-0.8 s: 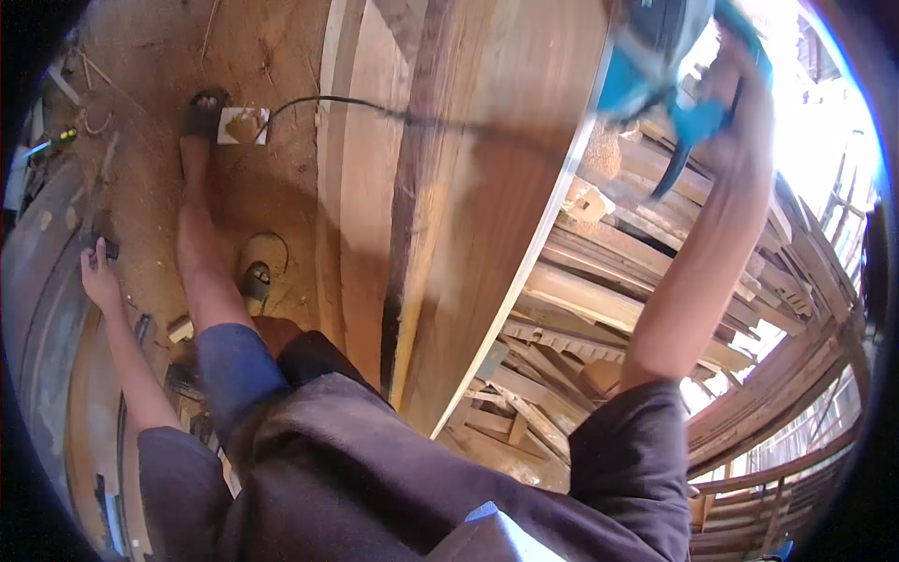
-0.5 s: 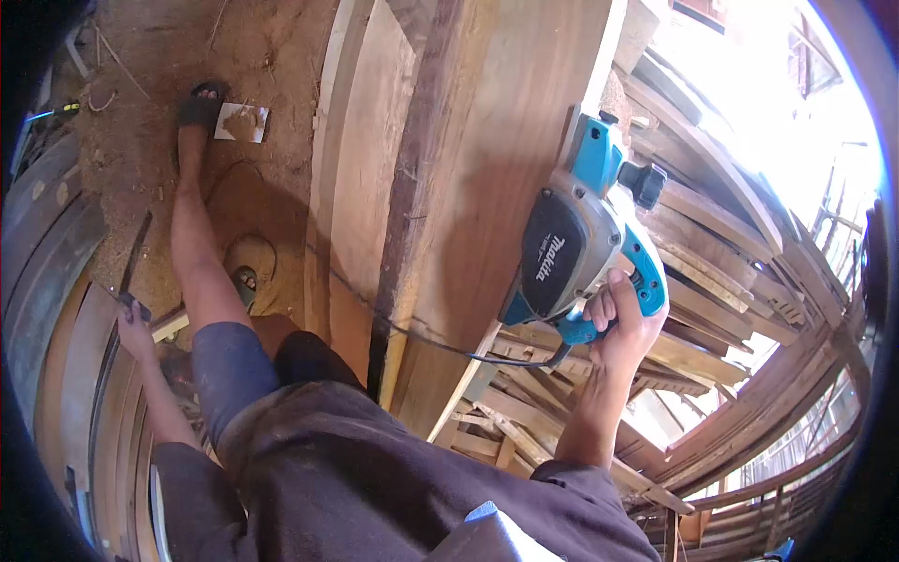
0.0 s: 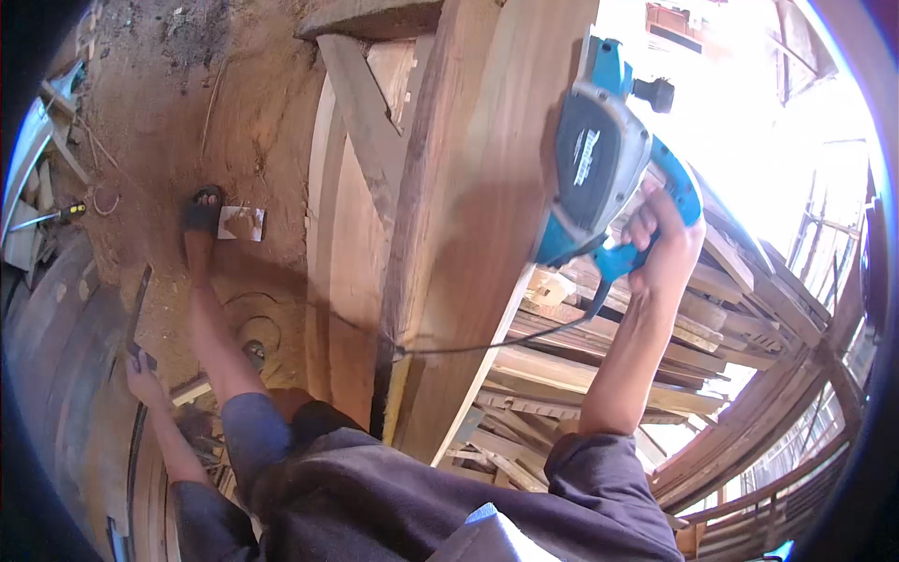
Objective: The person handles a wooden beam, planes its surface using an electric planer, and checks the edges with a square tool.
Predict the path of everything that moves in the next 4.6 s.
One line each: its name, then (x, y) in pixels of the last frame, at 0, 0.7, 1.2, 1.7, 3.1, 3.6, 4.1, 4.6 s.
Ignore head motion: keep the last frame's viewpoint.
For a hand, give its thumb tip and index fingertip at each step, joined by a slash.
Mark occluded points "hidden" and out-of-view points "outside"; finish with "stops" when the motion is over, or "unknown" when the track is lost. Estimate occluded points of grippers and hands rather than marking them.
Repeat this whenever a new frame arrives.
blue Makita electric planer: (611, 162) (655, 26) (554, 304) (636, 65) (652, 83) (498, 427) (448, 524) (455, 524)
metal try square with black handle: (138, 312) (123, 249) (134, 274) (127, 246) (111, 258) (131, 375) (453, 411) (578, 141)
left hand: (138, 351)/(134, 353) (117, 291)/(111, 294) (132, 309)/(131, 322) (125, 288)/(122, 297) (115, 292)/(106, 298) (135, 379)/(130, 383) (381, 468)/(366, 456) (544, 140)/(544, 124)
right hand: (651, 183)/(652, 183) (688, 10)/(683, 8) (584, 331)/(590, 315) (684, 76)/(678, 75) (695, 27)/(689, 27) (510, 440)/(516, 434) (452, 528)/(456, 518) (463, 522)/(469, 515)

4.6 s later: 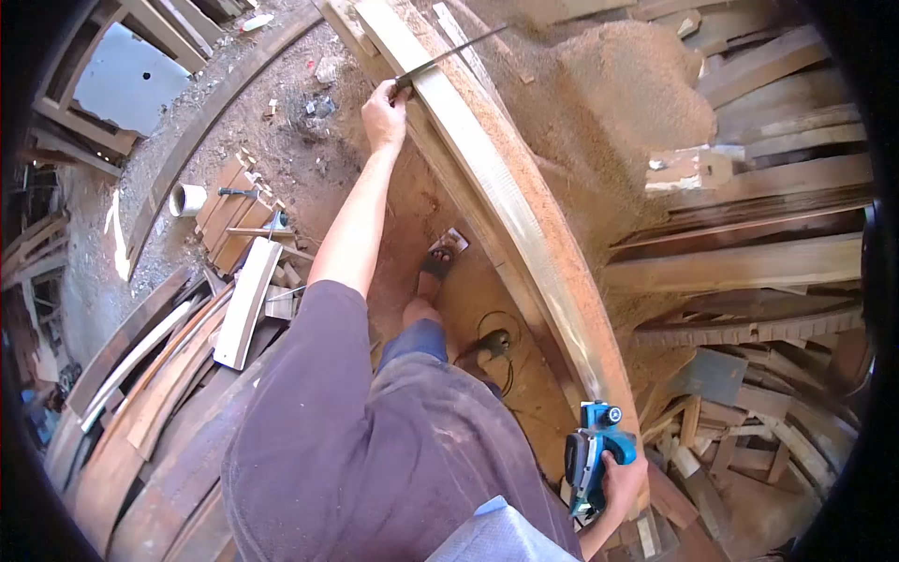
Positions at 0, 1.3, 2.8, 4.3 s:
blue Makita electric planer: (596, 457) (597, 459) (605, 554) (635, 526)
metal try square with black handle: (433, 63) (543, 207) (608, 366) (542, 525)
left hand: (406, 89)/(401, 85) (509, 241)/(499, 237) (582, 394)/(564, 385) (554, 516)/(549, 518)
right hand: (605, 455)/(618, 449) (597, 467)/(608, 462) (607, 559)/(603, 560) (638, 528)/(642, 526)

